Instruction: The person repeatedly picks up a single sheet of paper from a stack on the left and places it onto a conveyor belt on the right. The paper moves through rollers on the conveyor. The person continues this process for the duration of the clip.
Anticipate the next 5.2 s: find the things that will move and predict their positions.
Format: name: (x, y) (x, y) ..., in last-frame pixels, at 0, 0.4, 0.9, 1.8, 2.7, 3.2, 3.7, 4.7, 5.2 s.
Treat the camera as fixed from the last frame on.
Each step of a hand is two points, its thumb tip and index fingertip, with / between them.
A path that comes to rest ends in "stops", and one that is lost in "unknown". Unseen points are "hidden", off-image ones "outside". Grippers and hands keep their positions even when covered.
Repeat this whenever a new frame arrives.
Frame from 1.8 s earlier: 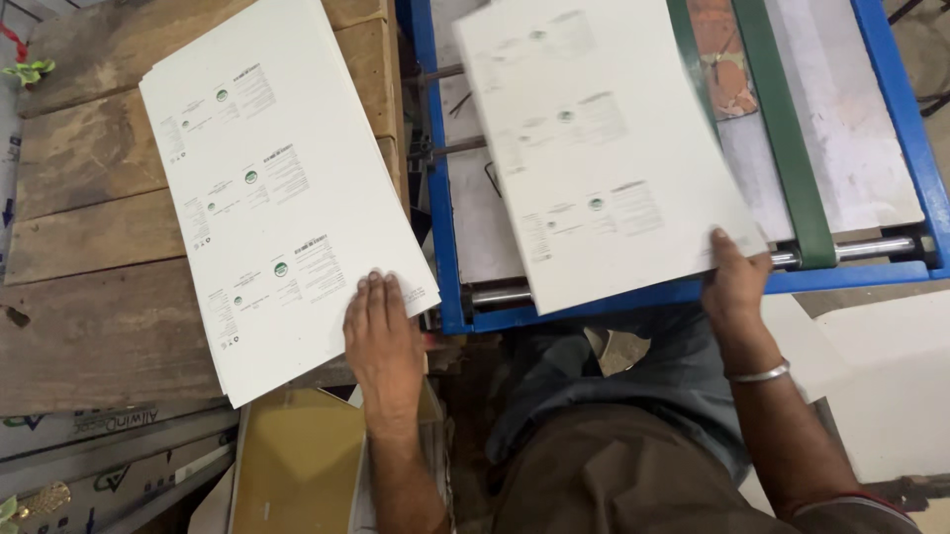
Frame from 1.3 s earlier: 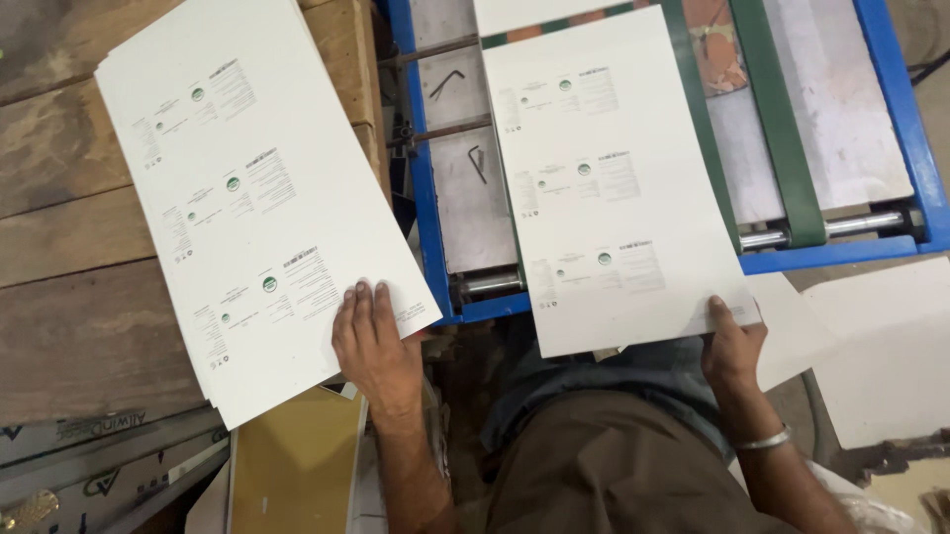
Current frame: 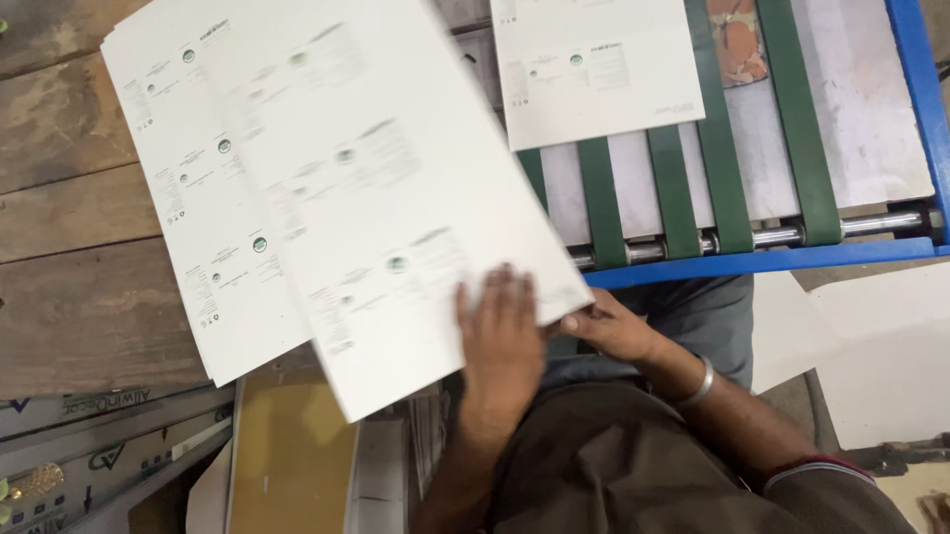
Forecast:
white printed paper sheet: (383, 171) (559, 119) (628, 159) (597, 44) (597, 44) (597, 44) hidden hidden hidden
white printed paper sheet: (200, 193) (200, 193) (200, 193) (247, 177) (616, 97) (614, 175) (606, 103) (589, 5) (589, 5)
white printed paper sheet: hidden hidden hidden hidden (258, 167) (258, 167) (258, 167) (382, 172) (634, 104)
left hand: (529, 320)/(518, 270) (430, 297)/(389, 265) (386, 306)/(380, 279) (376, 309)/(369, 279) (391, 286)/(382, 257) (405, 284)/(384, 263) (410, 283)/(376, 267) (543, 318)/(521, 273) (389, 289)/(378, 262)
right hand: (569, 308)/(544, 282) (693, 230)/(695, 212) (729, 281)/(733, 265) (651, 239)/(636, 233) (730, 209)/(740, 191) (722, 304)/(728, 289) (695, 218)/(697, 206) (571, 259)/(554, 247) (754, 210)/(763, 194)

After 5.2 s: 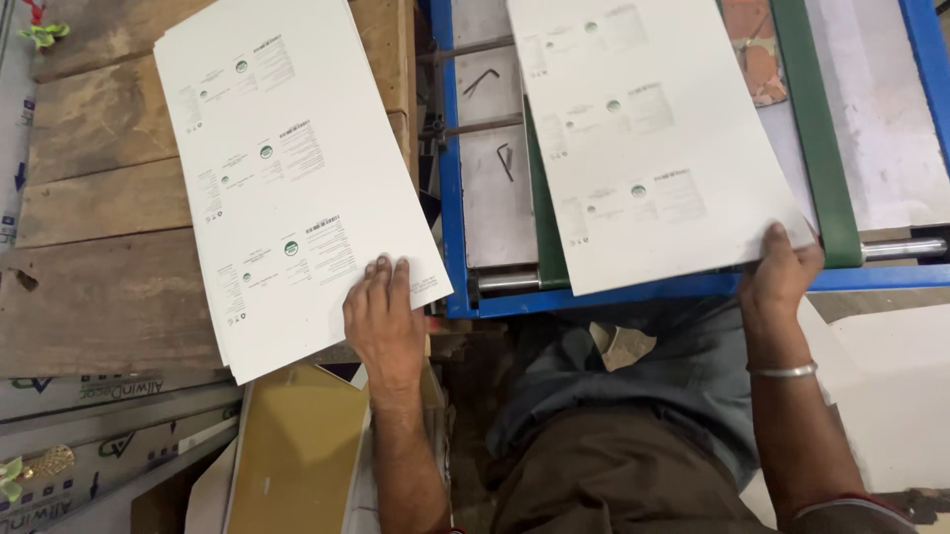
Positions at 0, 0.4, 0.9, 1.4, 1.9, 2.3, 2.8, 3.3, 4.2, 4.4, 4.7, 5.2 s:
white printed paper sheet: (653, 119) (634, 172) (632, 103) (672, 17) (672, 17) (672, 17) (672, 17) hidden hidden hidden hidden hidden
white printed paper sheet: (294, 166) (294, 166) (294, 166) (305, 161) (487, 137) (670, 108) (634, 167) (628, 98) (677, 51) stops
white printed paper sheet: hidden hidden hidden hidden (293, 159) (293, 159) (293, 159) (293, 159) (550, 124) (624, 111) (631, 150) (634, 148)
left hand: (410, 288)/(400, 261) (415, 283)/(399, 261) (418, 283)/(392, 269) (370, 295)/(365, 262) (517, 304)/(484, 259) (410, 286)/(401, 264) (408, 282)/(396, 268) (411, 291)/(396, 263) (441, 276)/(403, 240) (409, 265)/(389, 234) (406, 280)/(405, 258) (420, 279)/(396, 263)
right hand: (773, 226)/(782, 211) (749, 307)/(751, 291) (722, 227)/(719, 218) (657, 259)/(643, 250) (632, 240)/(630, 240) (764, 221)/(787, 205) (735, 299)/(738, 292) (696, 243)/(682, 237) (700, 206)/(714, 183) (758, 220)/(779, 202) (759, 284)/(764, 268) (743, 280)/(748, 276)

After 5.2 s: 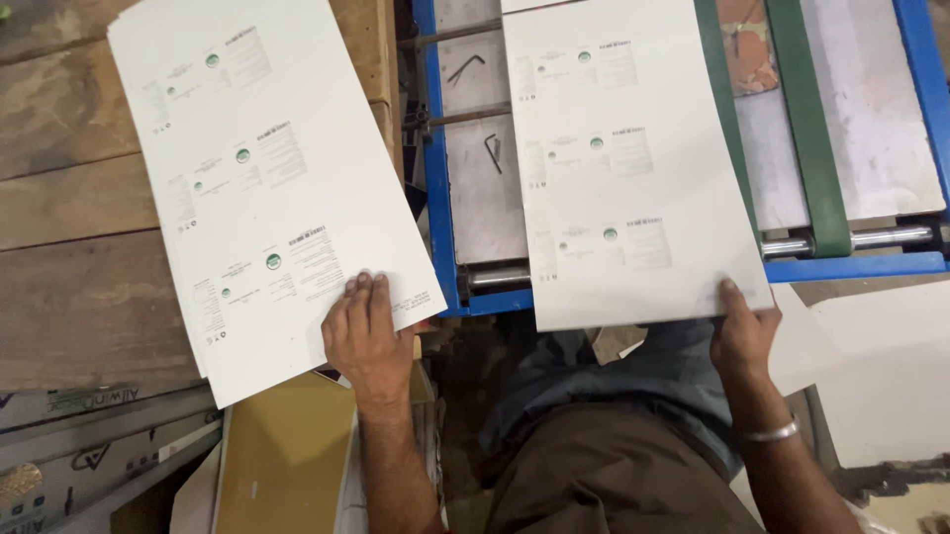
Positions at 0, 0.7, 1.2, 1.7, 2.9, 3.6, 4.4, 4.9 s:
white printed paper sheet: (626, 156) (616, 54) (616, 54) (616, 54) hidden hidden hidden hidden
white printed paper sheet: (270, 171) (259, 169) (449, 134) (643, 125) (660, 49) (660, 49) (660, 49) hidden
white printed paper sheet: hidden hidden (242, 177) (242, 177) (242, 177) (438, 172) (617, 169) (614, 103)
left hand: (404, 289)/(378, 274) (365, 308)/(355, 276) (531, 321)/(491, 271) (395, 289)/(387, 267) (389, 290)/(371, 277) (534, 340)/(508, 298) (403, 296)/(372, 273) (414, 295)/(369, 276)
right hand: (727, 281)/(732, 277) (663, 260)/(646, 250) (618, 249)/(613, 230) (749, 253)/(756, 234) (681, 242)/(665, 234) (589, 265)/(582, 246) (728, 306)/(732, 292) (707, 229)/(708, 219)

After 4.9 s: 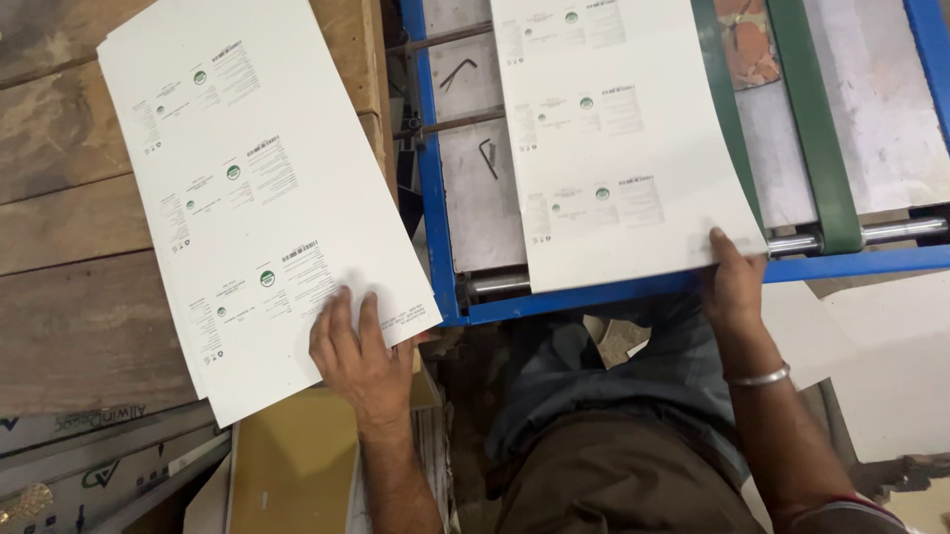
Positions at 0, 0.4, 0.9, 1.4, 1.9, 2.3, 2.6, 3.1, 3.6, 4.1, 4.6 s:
white printed paper sheet: (616, 111) (618, 54) (618, 54) (618, 54) (618, 54) hidden hidden hidden hidden hidden hidden
white printed paper sheet: (260, 185) (259, 186) (433, 144) (644, 109) (631, 163) (626, 104) (609, 67) (609, 67) (609, 67) (609, 67) hidden
white printed paper sheet: hidden hidden (180, 224) (180, 224) (180, 224) (180, 224) (197, 222) (394, 180) (622, 108) (637, 181) (627, 107)
left hand: (417, 312)/(371, 296) (369, 323)/(355, 289) (525, 332)/(483, 285) (399, 299)/(390, 279) (414, 299)/(381, 283) (403, 306)/(384, 284) (379, 317)/(365, 281) (559, 331)/(522, 271) (393, 297)/(385, 271) (397, 294)/(376, 273) (395, 294)/(378, 280)
right hand: (716, 234)/(717, 222) (671, 259)/(653, 247) (604, 253)/(602, 230) (755, 238)/(771, 215) (732, 304)/(736, 299) (715, 237)/(705, 230) (669, 261)/(651, 252) (607, 253)/(601, 227) (753, 228)/(761, 203) (745, 317)/(751, 303) (719, 235)/(710, 230)

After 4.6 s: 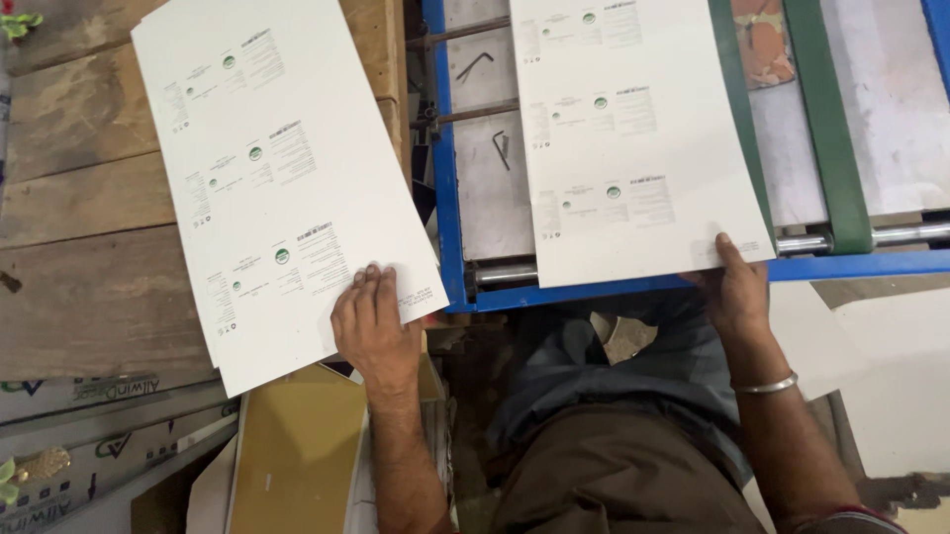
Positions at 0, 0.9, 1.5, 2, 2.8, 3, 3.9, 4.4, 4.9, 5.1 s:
white printed paper sheet: (631, 107) (511, 36) (511, 36) (511, 36) hidden hidden hidden hidden hidden hidden
white printed paper sheet: (282, 166) (442, 151) (646, 126) (631, 159) (597, 71) (597, 71) (597, 71) (597, 71) hidden hidden
white printed paper sheet: hidden (249, 172) (249, 172) (249, 172) (226, 197) (317, 196) (617, 149) (633, 129) (653, 39) (653, 39)
left hand: (403, 283)/(387, 268) (554, 323)/(521, 272) (407, 286)/(395, 265) (408, 286)/(390, 267) (398, 283)/(382, 246) (552, 297)/(537, 253) (404, 280)/(399, 257) (400, 278)/(398, 262) (404, 280)/(383, 260) (392, 301)/(373, 265)
right hand: (722, 239)/(714, 234) (612, 266)/(605, 247) (762, 258)/(773, 238) (745, 295)/(757, 274) (658, 264)/(640, 250) (580, 274)/(558, 255) (755, 286)/(761, 266) (742, 273)/(753, 255) (715, 227)/(699, 224) (689, 248)/(672, 236)

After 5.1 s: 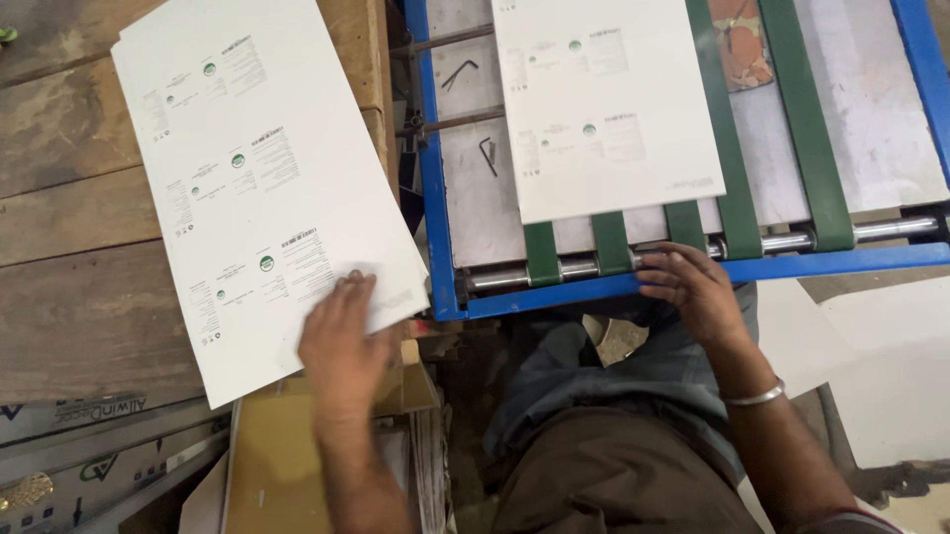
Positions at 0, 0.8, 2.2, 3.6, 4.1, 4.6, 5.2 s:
white printed paper sheet: (264, 175) (559, 119) (604, 81) hidden hidden hidden hidden
white printed paper sheet: hidden (257, 165) (267, 172) (626, 163) (609, 125) (596, 64) (596, 64)
white printed paper sheet: hidden hidden hidden (265, 163) (265, 163) (254, 160) (373, 169)
left hand: (380, 314)/(360, 279) (416, 297)/(386, 260) (399, 294)/(373, 279) (377, 284)/(370, 269) (391, 278)/(369, 270) (364, 270)/(349, 264) (491, 310)/(471, 265)
right hand: (674, 254)/(657, 243) (701, 218)/(709, 199) (691, 246)/(681, 236) (736, 286)/(738, 275) (706, 241)/(700, 235) (680, 234)/(672, 221) (540, 292)/(523, 274)

